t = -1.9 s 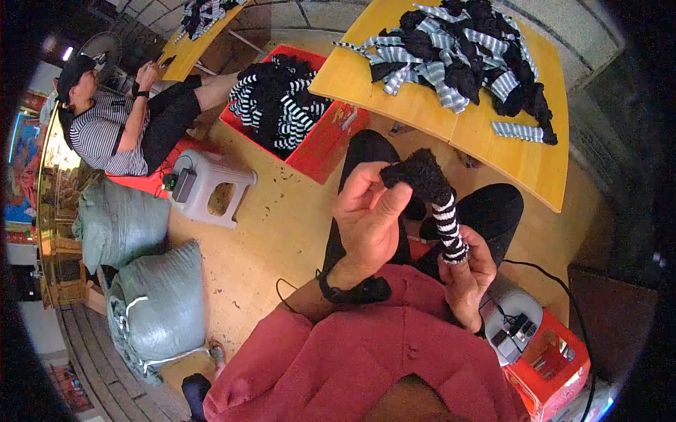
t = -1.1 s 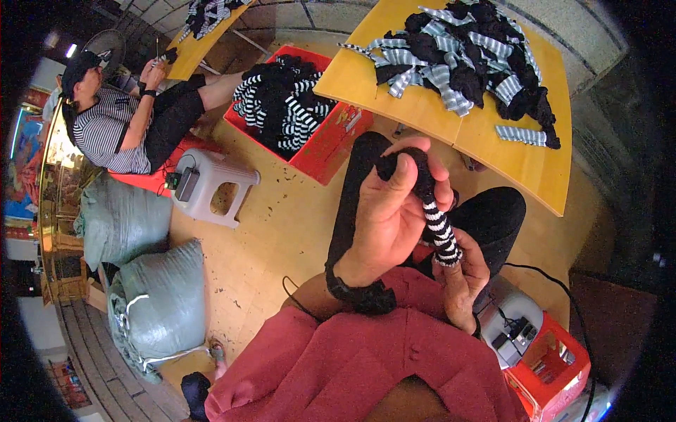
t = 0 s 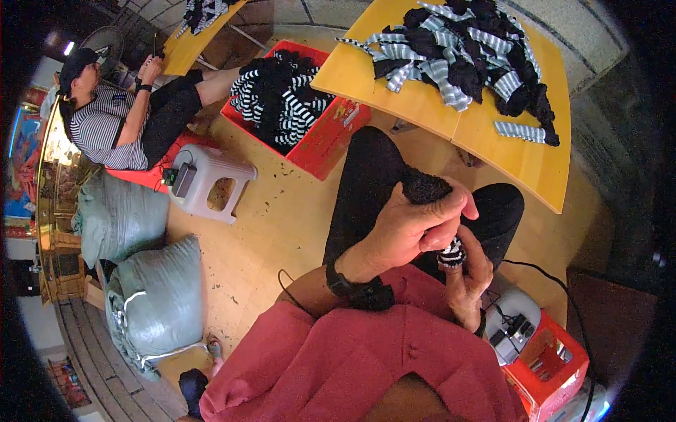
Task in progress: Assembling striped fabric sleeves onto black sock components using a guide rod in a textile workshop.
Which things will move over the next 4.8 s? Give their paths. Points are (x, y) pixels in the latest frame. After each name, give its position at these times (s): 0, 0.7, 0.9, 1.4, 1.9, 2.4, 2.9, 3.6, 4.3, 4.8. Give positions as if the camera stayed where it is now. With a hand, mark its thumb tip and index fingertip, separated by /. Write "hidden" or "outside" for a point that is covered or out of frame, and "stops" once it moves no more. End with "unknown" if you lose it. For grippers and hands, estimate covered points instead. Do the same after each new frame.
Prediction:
black sock piece with striped leg: (435, 214) (424, 199) (438, 209) (439, 213) (430, 210) (435, 210) (430, 209) (417, 200) (433, 211) (414, 191)
left hand: (453, 190)/(464, 215) (410, 152)/(443, 164) (427, 179)/(455, 185) (450, 205)/(465, 222) (406, 156)/(433, 146) (428, 172)/(442, 167) (408, 169)/(423, 158) (393, 154)/(407, 142) (419, 187)/(432, 179) (381, 147)/(384, 134)
right hand: (447, 255)/(456, 228) (452, 255)/(464, 230) (453, 257)/(460, 234) (448, 262)/(439, 236) (448, 260)/(456, 235) (440, 260)/(443, 231) (446, 257)/(455, 233) (445, 260)/(454, 237) (455, 253)/(467, 222) (450, 250)/(458, 226)

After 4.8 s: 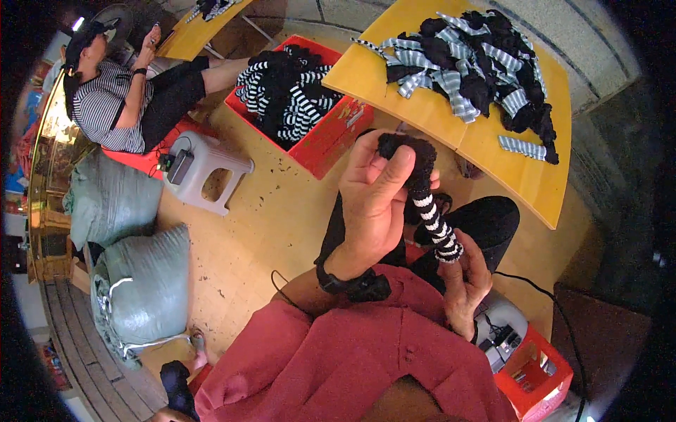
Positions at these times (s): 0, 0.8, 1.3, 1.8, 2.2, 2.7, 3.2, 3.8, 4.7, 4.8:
black sock piece with striped leg: (423, 195) (432, 189) (433, 206) (442, 209) (449, 212) (438, 198) (457, 208) (446, 200) (444, 211) (447, 213)
left hand: (400, 149)/(402, 137) (427, 164)/(427, 145) (422, 175)/(450, 172) (417, 172)/(410, 145) (421, 194)/(416, 175) (406, 162)/(396, 136) (425, 183)/(413, 169) (435, 187)/(447, 157) (433, 190)/(445, 188) (437, 194)/(448, 191)
right hand: (451, 256)/(459, 233) (451, 256)/(460, 232) (449, 255)/(457, 235) (451, 261)/(451, 241) (452, 266)/(454, 242) (464, 259)/(472, 234) (463, 258)/(467, 236) (452, 258)/(458, 237) (452, 265)/(449, 236) (451, 269)/(436, 243)

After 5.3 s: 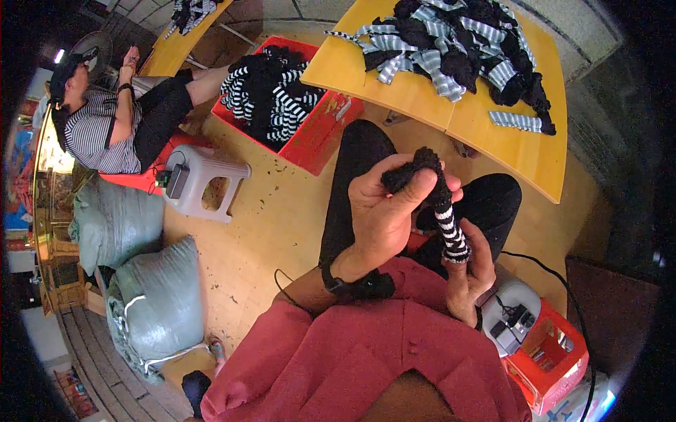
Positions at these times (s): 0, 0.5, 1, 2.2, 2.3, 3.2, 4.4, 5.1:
black sock piece with striped leg: (439, 204) (426, 184) (436, 203) (437, 212) (437, 212) (407, 199) (417, 203) (429, 216)
left hand: (427, 174)/(434, 165) (398, 135)/(422, 132) (445, 199)/(439, 227) (428, 180)/(420, 135) (434, 186)/(424, 140) (379, 164)/(380, 145) (391, 166)/(387, 138) (420, 200)/(429, 184)
right hand: (452, 248)/(467, 225) (456, 249)/(464, 221) (449, 248)/(459, 218) (464, 259)/(477, 225) (461, 259)/(473, 227) (436, 249)/(446, 223) (446, 254)/(457, 231) (449, 253)/(463, 226)

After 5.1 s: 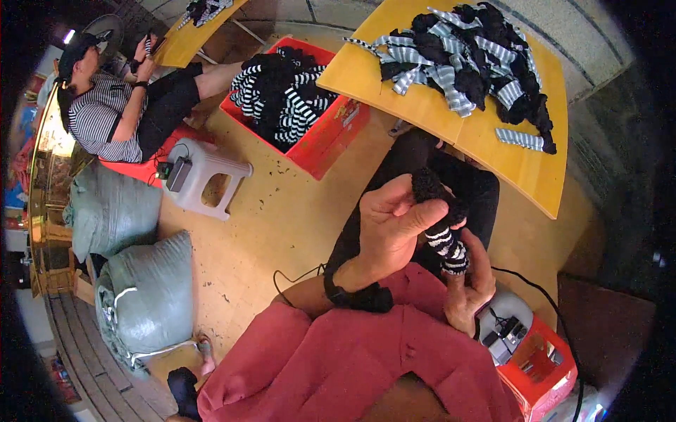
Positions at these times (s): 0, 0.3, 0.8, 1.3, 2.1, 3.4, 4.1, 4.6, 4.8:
black sock piece with striped leg: (439, 223) (437, 217) (429, 215) (435, 216) (445, 212) (436, 187) (434, 185) stops
left hand: (437, 206)/(444, 192) (423, 183)/(433, 166) (422, 186)/(414, 159) (430, 189)/(427, 169) (454, 201)/(453, 185) (428, 155)/(430, 136) (427, 165)/(433, 156) (421, 166)/(412, 158) (417, 160)/(404, 150)
right hand: (453, 260)/(467, 235) (461, 259)/(475, 235) (457, 266)/(466, 240) (454, 265)/(467, 238) (454, 254)/(455, 230) (447, 251)/(448, 232) (443, 239)/(442, 219) (443, 240)/(437, 219) (438, 244)/(437, 219)

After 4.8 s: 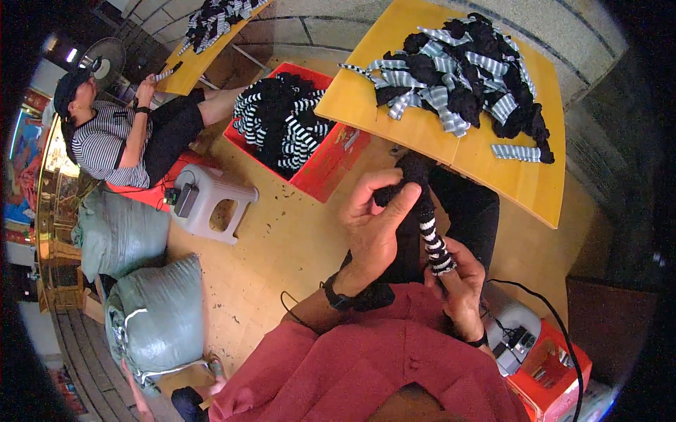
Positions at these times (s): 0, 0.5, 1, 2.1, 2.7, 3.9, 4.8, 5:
black sock piece with striped leg: (425, 213) (426, 208) (409, 209) (414, 213) (417, 215) (436, 210) (422, 215) (421, 219)
left hand: (410, 192)/(398, 182) (406, 216)/(395, 192) (395, 170)/(399, 159) (400, 186)/(417, 184) (400, 172)/(412, 166) (407, 182)/(408, 178) (393, 161)/(418, 163) (388, 170)/(418, 168)
right hand: (436, 268)/(435, 243) (439, 271)/(440, 246) (432, 278)/(433, 253) (434, 274)/(429, 253) (437, 277)/(434, 256) (445, 276)/(444, 260) stops

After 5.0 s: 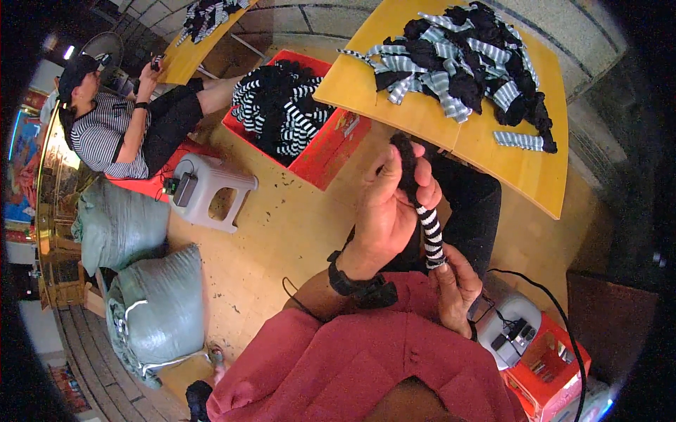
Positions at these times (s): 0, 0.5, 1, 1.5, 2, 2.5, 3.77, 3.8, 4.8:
black sock piece with striped leg: (421, 203) (433, 205) (415, 188) (426, 195) (437, 196) (457, 197) (413, 202) (410, 198) (439, 197)
left hand: (387, 150)/(418, 148) (411, 167)/(425, 152) (384, 137)/(418, 133) (395, 156)/(422, 154) (416, 174)/(435, 177) (398, 162)/(396, 151) (393, 161)/(397, 150) (386, 159)/(390, 148) (420, 166)/(419, 156)

